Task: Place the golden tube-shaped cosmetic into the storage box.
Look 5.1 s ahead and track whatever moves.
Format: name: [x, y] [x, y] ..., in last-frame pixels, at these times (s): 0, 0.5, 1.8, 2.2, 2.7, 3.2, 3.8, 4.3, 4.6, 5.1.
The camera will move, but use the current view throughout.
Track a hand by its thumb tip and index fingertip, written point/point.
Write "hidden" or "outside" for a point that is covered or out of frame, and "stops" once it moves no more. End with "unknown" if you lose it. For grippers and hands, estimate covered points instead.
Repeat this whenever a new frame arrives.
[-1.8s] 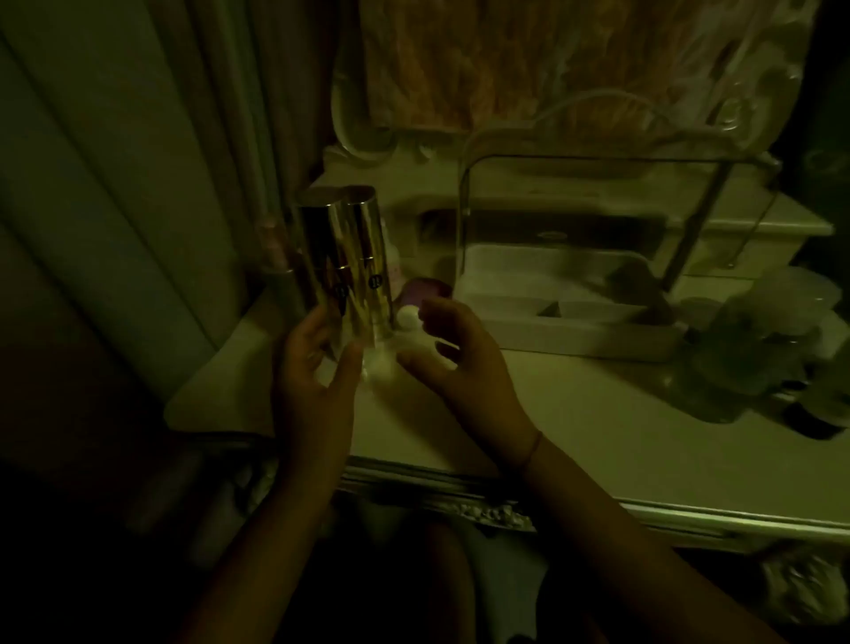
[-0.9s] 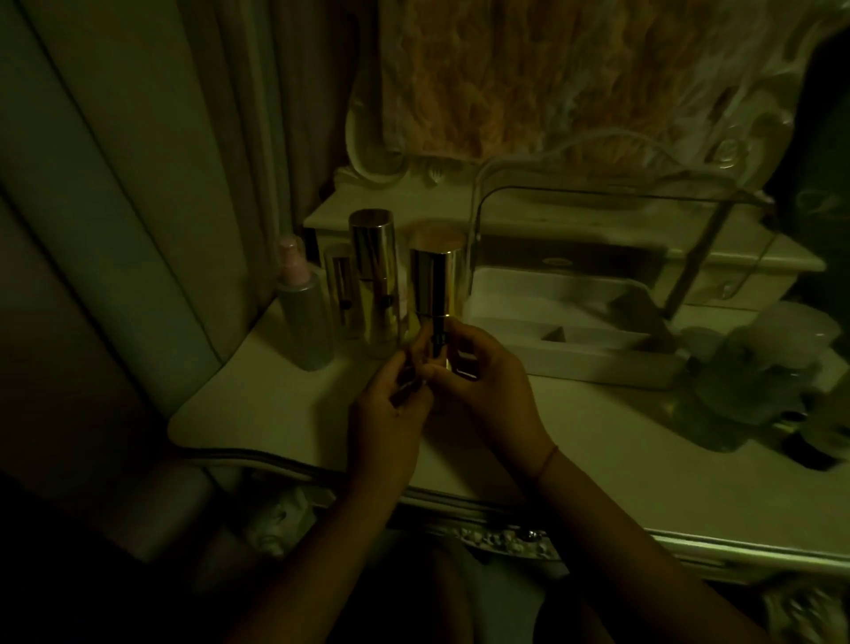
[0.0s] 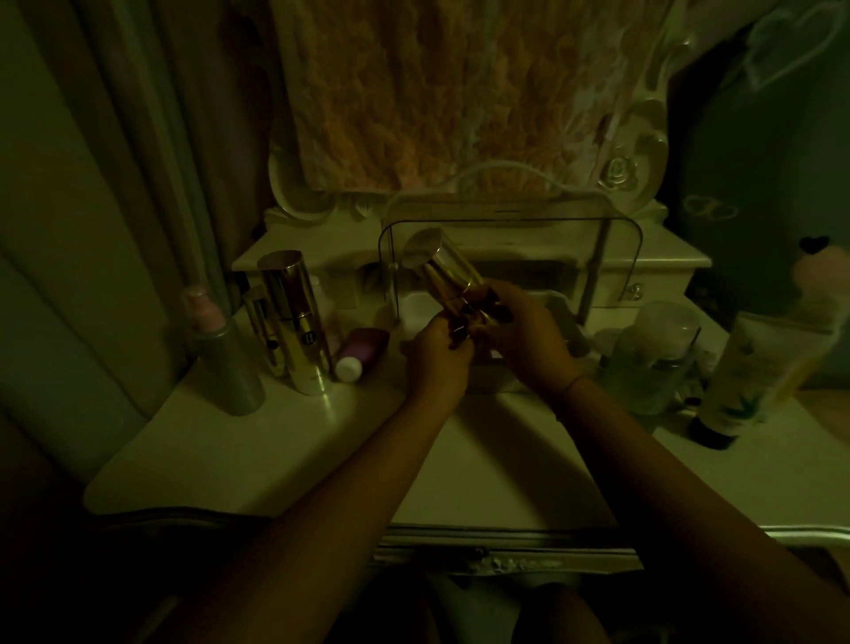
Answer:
tall gold cosmetic bottle: [460, 287] [461, 278] [424, 273] stops
tall gold cosmetic bottle: [296, 323] [296, 323] [296, 323] [296, 323] [300, 319] [323, 349] [438, 294] [459, 279] [469, 281] [464, 275]
left hand: [470, 337]/[471, 313] [466, 325]/[465, 299] [433, 361]/[429, 341] [311, 351]/[276, 325] [311, 353]/[291, 329] [334, 393]/[318, 356] [449, 341]/[441, 309] [468, 318]/[461, 296] [465, 314]/[462, 290] [455, 328]/[442, 305]
right hand: [471, 324]/[469, 295] [464, 311]/[467, 281] [431, 302]/[447, 283] [347, 333]/[361, 319] [302, 343]/[305, 320] [322, 387]/[327, 348] [438, 335]/[443, 290] [466, 309]/[470, 271] [465, 310]/[470, 281] [461, 307]/[470, 288]

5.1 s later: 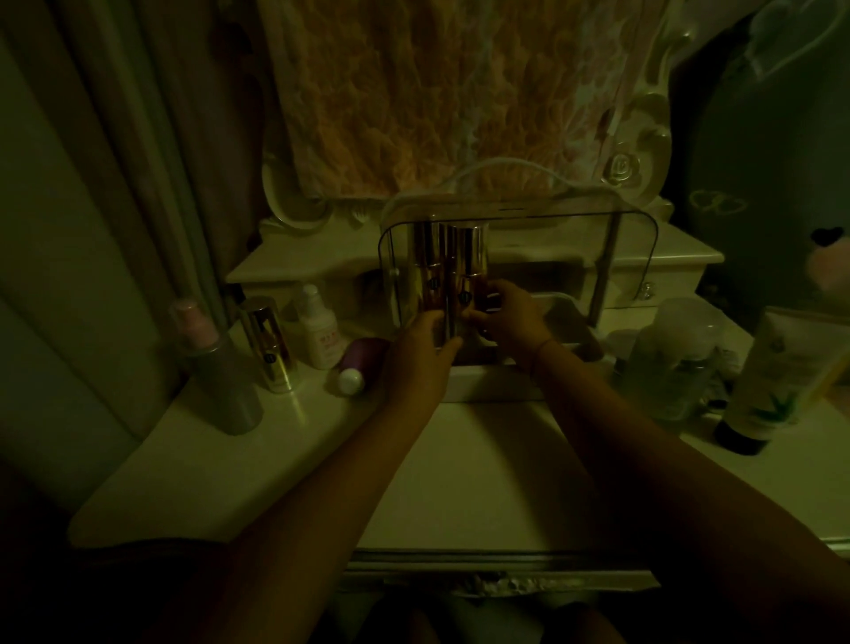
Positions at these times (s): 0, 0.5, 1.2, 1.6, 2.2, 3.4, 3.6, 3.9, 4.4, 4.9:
tall gold cosmetic bottle: [467, 279] [463, 278] [463, 262] stops
short gold cosmetic bottle: [268, 345] [268, 345] [268, 345] [266, 341] [279, 341] [458, 285] [453, 290] [451, 290] [451, 290] [460, 300]
left hand: [460, 334]/[447, 310] [465, 351]/[460, 347] [346, 387]/[343, 371] [286, 407]/[283, 392] [287, 411]/[279, 393] [453, 310]/[451, 280] [450, 319]/[446, 293] [450, 317]/[440, 306] [450, 317]/[439, 306] [447, 323]/[437, 312]
right hand: [466, 312]/[475, 292] [465, 312]/[466, 292] [357, 330]/[367, 309] [268, 352]/[289, 324] [266, 353]/[282, 316] [456, 307]/[460, 274] [454, 311]/[456, 287] [454, 312]/[459, 297] [455, 311]/[463, 294] [453, 315]/[462, 308]

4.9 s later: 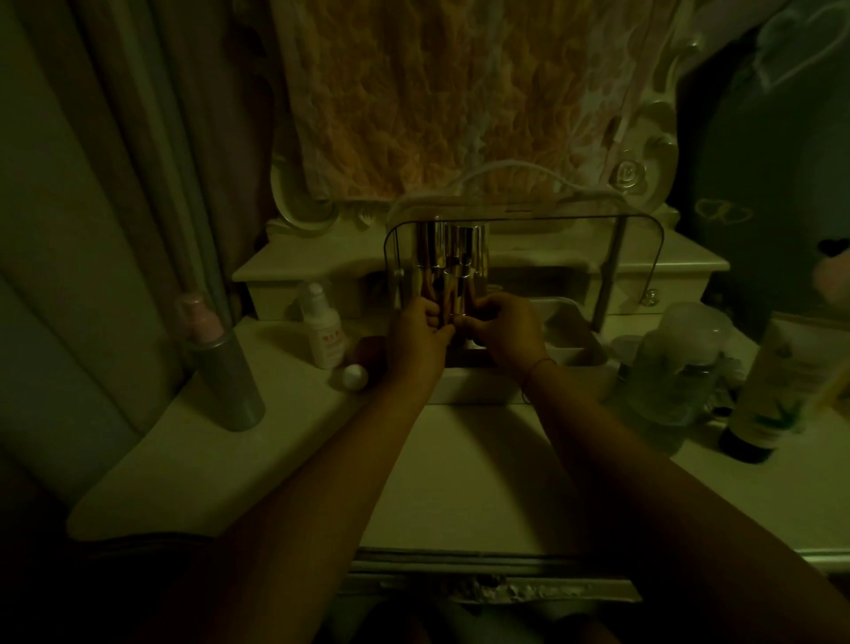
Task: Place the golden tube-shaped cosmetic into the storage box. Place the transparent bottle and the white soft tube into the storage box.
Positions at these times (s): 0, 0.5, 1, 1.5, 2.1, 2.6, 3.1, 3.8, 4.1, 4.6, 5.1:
transparent bottle: [677, 370] [677, 370] [677, 370] [677, 370] [614, 371] [587, 340] [555, 276] [545, 283] [545, 287] [547, 289] [563, 294]
left hand: [451, 325]/[440, 313] [451, 330]/[442, 317] [486, 353]/[474, 336] [642, 408]/[625, 359] [619, 417]/[594, 365] [586, 393]/[559, 336] [553, 319]/[538, 283] [550, 316]/[530, 291] [545, 321]/[531, 298] [540, 325]/[533, 300] [551, 332]/[551, 312]
right hand: [457, 317]/[466, 311] [457, 320]/[464, 316] [505, 346]/[524, 313] [653, 411]/[715, 383] [623, 416]/[657, 373] [589, 390]/[612, 352] [558, 308]/[579, 283] [553, 309]/[562, 294] [559, 313]/[565, 301] [567, 311]/[571, 307] [603, 364]/[612, 338]

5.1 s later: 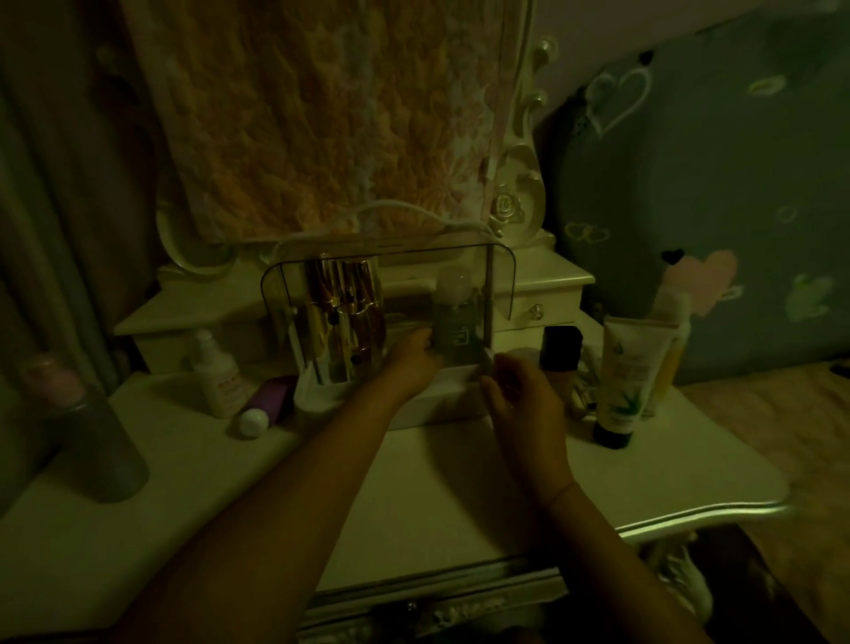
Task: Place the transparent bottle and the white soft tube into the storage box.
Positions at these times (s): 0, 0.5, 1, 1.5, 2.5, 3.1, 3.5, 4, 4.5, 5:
white soft tube with leaf print: [628, 381] [628, 381] [618, 381] [445, 331] [417, 315] stops
left hand: [448, 353]/[448, 334] [595, 401]/[572, 358] [607, 405]/[595, 375] [446, 352]/[449, 333] [416, 330]/[409, 324] [394, 326]/[400, 328] [401, 326]/[404, 322] [410, 328]/[414, 319] [422, 339]/[411, 324] [610, 408]/[608, 386]
right hand: [485, 378]/[492, 353] [630, 409]/[669, 388] [611, 419]/[614, 393] [448, 360]/[452, 340] [432, 340]/[431, 340] [431, 343]/[426, 337] [430, 345]/[424, 338] [428, 349]/[422, 341] [437, 338]/[438, 322] [650, 375]/[698, 363]

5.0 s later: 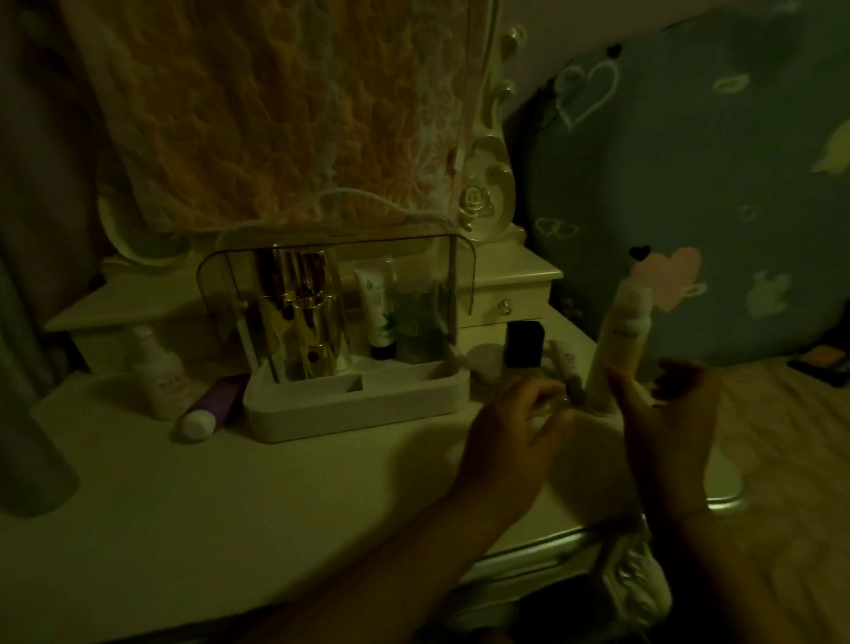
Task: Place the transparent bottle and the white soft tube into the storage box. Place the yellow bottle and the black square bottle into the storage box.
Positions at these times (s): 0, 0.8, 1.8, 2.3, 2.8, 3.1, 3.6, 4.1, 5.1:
yellow bottle with white cap: [619, 347] [601, 366] [367, 306] [360, 315] stops
square bottle with black cap: [523, 355] [523, 355] [523, 355] [523, 355] [523, 355] [523, 355] [523, 355] [512, 366] [394, 316]
left hand: [568, 406]/[568, 383] [586, 421]/[581, 359] [375, 345]/[357, 302] [374, 358]/[350, 319] [370, 360]/[351, 323] [385, 375]/[381, 336] [497, 393]/[490, 352] [506, 404]/[490, 355] [382, 353]/[372, 308]
right hand: [611, 372]/[658, 359] [577, 418]/[589, 372] [366, 332]/[371, 309] [367, 335]/[375, 321] [368, 336]/[378, 323] [399, 344]/[418, 323] [522, 372]/[549, 334] [511, 384]/[515, 353] [394, 321]/[399, 304]

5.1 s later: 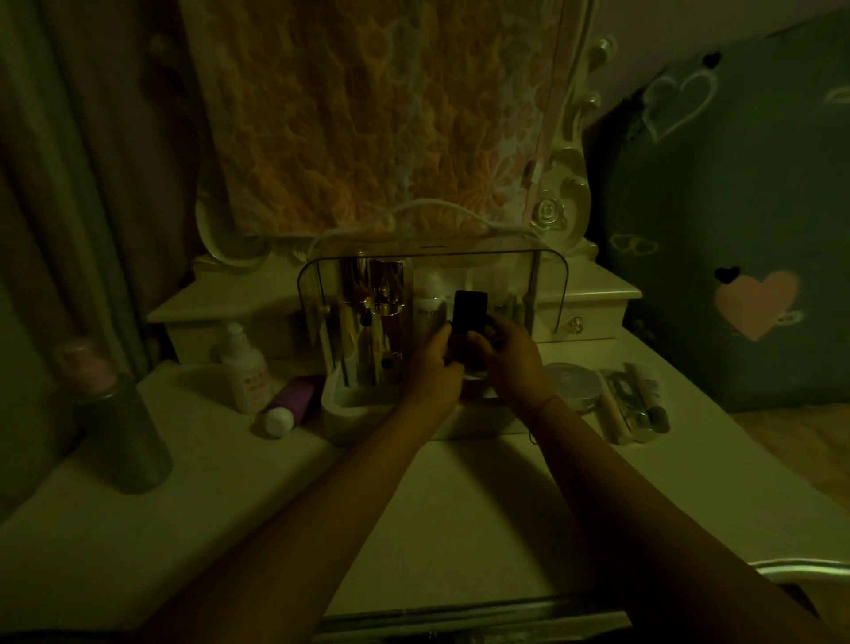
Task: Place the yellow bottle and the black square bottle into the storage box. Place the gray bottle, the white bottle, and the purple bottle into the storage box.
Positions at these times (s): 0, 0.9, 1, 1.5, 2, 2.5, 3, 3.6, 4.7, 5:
square bottle with black cap: [467, 328] [484, 348] [488, 348] [504, 345] [505, 336] stops
gray spray bottle with pink top: [116, 418] [116, 418] [116, 418] [116, 418] [116, 418] [116, 418] [123, 419] [361, 389] [466, 324] [464, 337]
left hand: [454, 364]/[445, 318] [461, 368]/[464, 337] [466, 367]/[468, 337] [483, 374]/[491, 345] [469, 383]/[464, 352] [116, 421]/[52, 406] [120, 427]/[115, 407] [353, 419]/[343, 376] [463, 326]/[449, 309] [462, 330]/[449, 320]
right hand: [469, 332]/[472, 316] [492, 344]/[496, 329] [497, 344]/[501, 330] [507, 352]/[517, 342] [498, 364]/[516, 342] [199, 430]/[221, 389] [138, 455]/[148, 414] [367, 437]/[360, 383] [471, 342]/[475, 313] [474, 341]/[478, 327]

